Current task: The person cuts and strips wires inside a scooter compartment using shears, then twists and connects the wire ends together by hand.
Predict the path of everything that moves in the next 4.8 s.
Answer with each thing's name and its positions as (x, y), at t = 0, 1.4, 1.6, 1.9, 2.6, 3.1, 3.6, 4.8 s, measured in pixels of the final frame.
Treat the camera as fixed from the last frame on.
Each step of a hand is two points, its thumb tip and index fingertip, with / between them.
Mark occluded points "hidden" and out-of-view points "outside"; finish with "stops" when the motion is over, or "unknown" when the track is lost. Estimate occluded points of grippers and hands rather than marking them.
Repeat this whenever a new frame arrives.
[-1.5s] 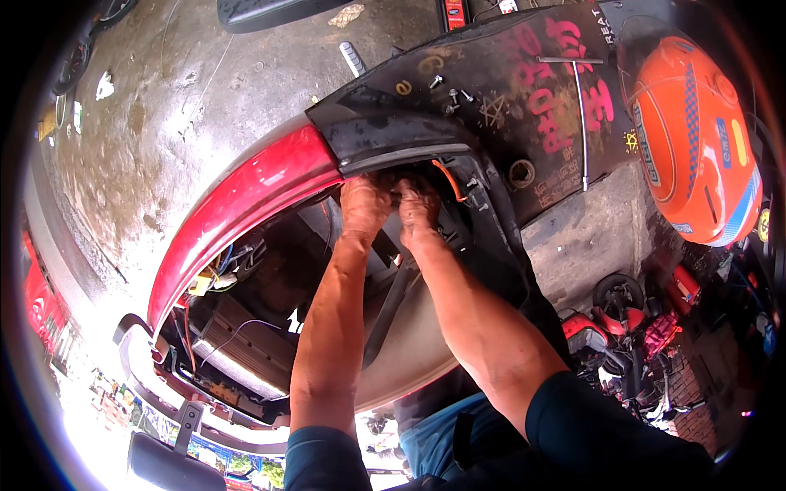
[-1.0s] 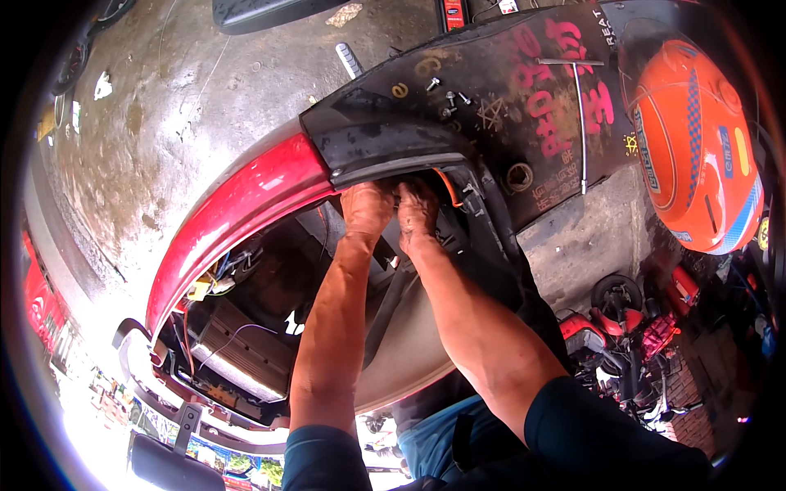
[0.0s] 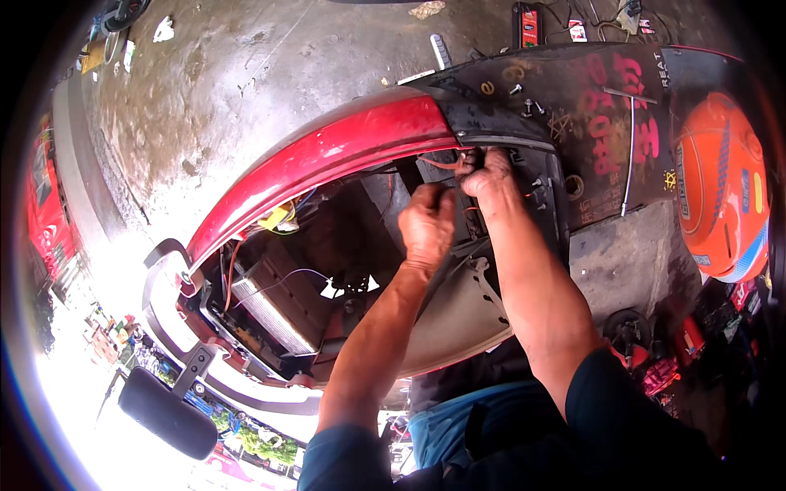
thin orange wire: (440, 163) hidden hidden hidden hidden hidden hidden (459, 148)
left hand: (447, 191)/(445, 186) (463, 135)/(463, 136) (461, 134)/(461, 134) (459, 138)/(459, 137) (460, 137)/(459, 134) (456, 135)/(459, 138) (464, 133)/(467, 136) (469, 143)/(475, 145)
right hand: (477, 132)/(479, 146) (471, 136)/(471, 140) (471, 141)/(472, 149) (482, 153)/(475, 154) (475, 162)/(482, 137) (477, 141)/(478, 135) (489, 155)/(489, 157) (482, 143)/(484, 141)

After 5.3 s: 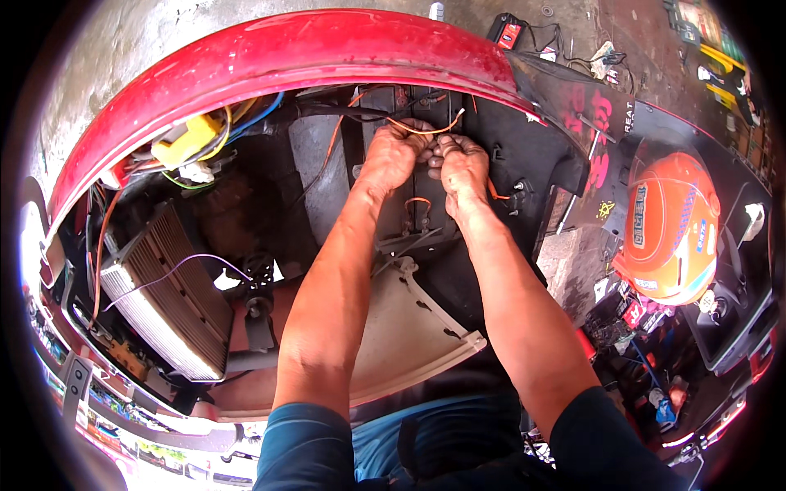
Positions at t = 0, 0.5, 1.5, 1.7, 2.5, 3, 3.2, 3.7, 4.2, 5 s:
thin orange wire: (424, 131) (431, 133) (435, 135) (434, 136) (437, 131) (436, 130) (433, 133) (425, 130) (416, 121) (409, 118)
left hand: (431, 134)/(435, 133) (435, 139)/(439, 137) (436, 138)/(439, 137) (432, 140)/(439, 142) (434, 137)/(442, 137) (434, 136)/(440, 135) (432, 137)/(439, 136) (434, 134)/(438, 134) (424, 139)/(429, 134) (415, 145)/(412, 138)
right hand: (444, 134)/(436, 140) (443, 135)/(436, 143) (446, 143)/(447, 136) (444, 133)/(438, 137) (446, 128)/(443, 133) (449, 142)/(449, 134) (447, 137)/(448, 139) (447, 140)/(448, 136) (447, 146)/(431, 151) (444, 109)/(449, 106)

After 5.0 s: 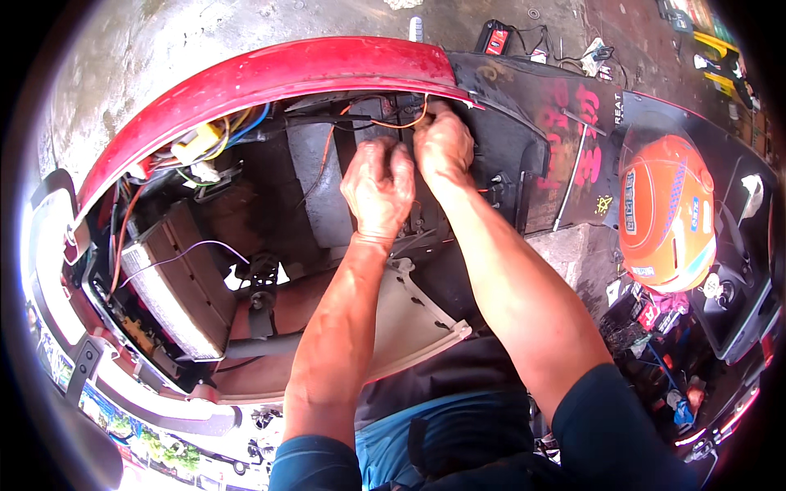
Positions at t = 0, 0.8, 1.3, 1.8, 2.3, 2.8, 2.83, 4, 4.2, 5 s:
thin orange wire: (397, 125) (451, 128) hidden hidden hidden hidden hidden (412, 124) (408, 124) (410, 132)
left hand: (398, 148)/(394, 142) (430, 148)/(430, 137) (422, 125)/(423, 122) (412, 128)/(412, 124) (413, 132)/(417, 119) (415, 131)/(420, 117) (413, 131)/(419, 117) (422, 150)/(416, 131) (429, 137)/(431, 131) (431, 141)/(437, 140)
right hand: (427, 114)/(433, 112) (423, 140)/(430, 139) (452, 145)/(444, 150) (435, 142)/(437, 133) (434, 139)/(436, 130) (435, 139)/(435, 129) (435, 140)/(435, 130) (438, 141)/(440, 146) (435, 141)/(431, 151) (439, 136)/(438, 144)

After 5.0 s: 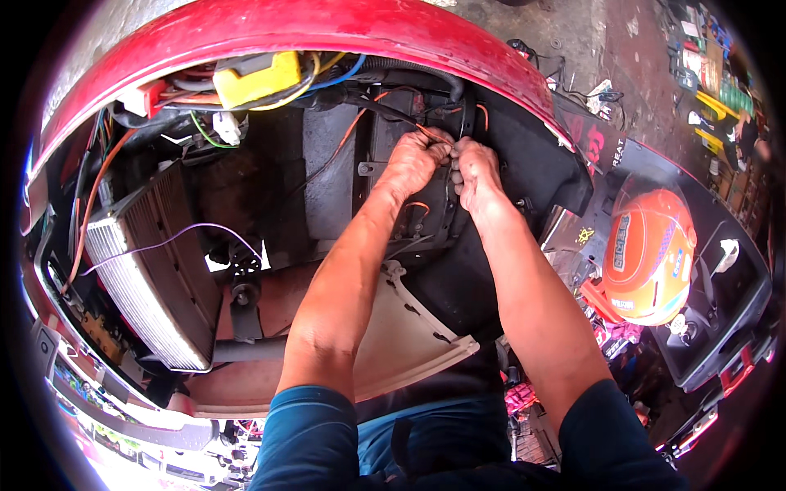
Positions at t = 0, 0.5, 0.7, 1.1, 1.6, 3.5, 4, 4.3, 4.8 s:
left hand: (449, 147)/(455, 147) (453, 146)/(458, 145) (453, 145)/(457, 143) (454, 145)/(458, 144) (451, 143)/(456, 145) (392, 181)/(391, 171) (402, 413)/(411, 410) (336, 436)/(329, 430) (379, 418)/(373, 413)
right hand: (458, 143)/(457, 151) (462, 143)/(456, 152) (464, 148)/(457, 157) (467, 151)/(464, 138) (469, 142)/(466, 132) (491, 270)/(490, 261) (495, 331)/(500, 320) (479, 331)/(483, 321) (366, 410)/(363, 391)

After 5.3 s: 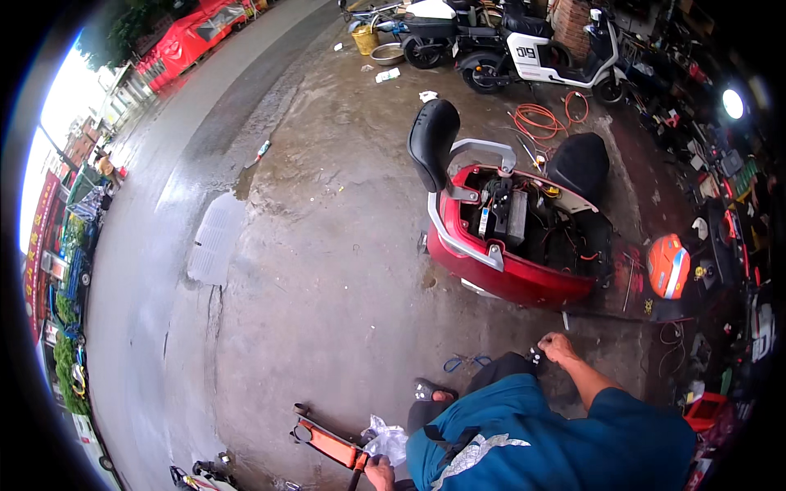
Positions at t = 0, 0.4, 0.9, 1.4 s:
left hand: (386, 456)/(388, 455) (393, 270)/(391, 257) (293, 113)/(292, 114) (271, 263)/(272, 265)
right hand: (541, 344)/(544, 342) (541, 372)/(543, 374) (506, 341)/(503, 344) (434, 360)/(435, 360)

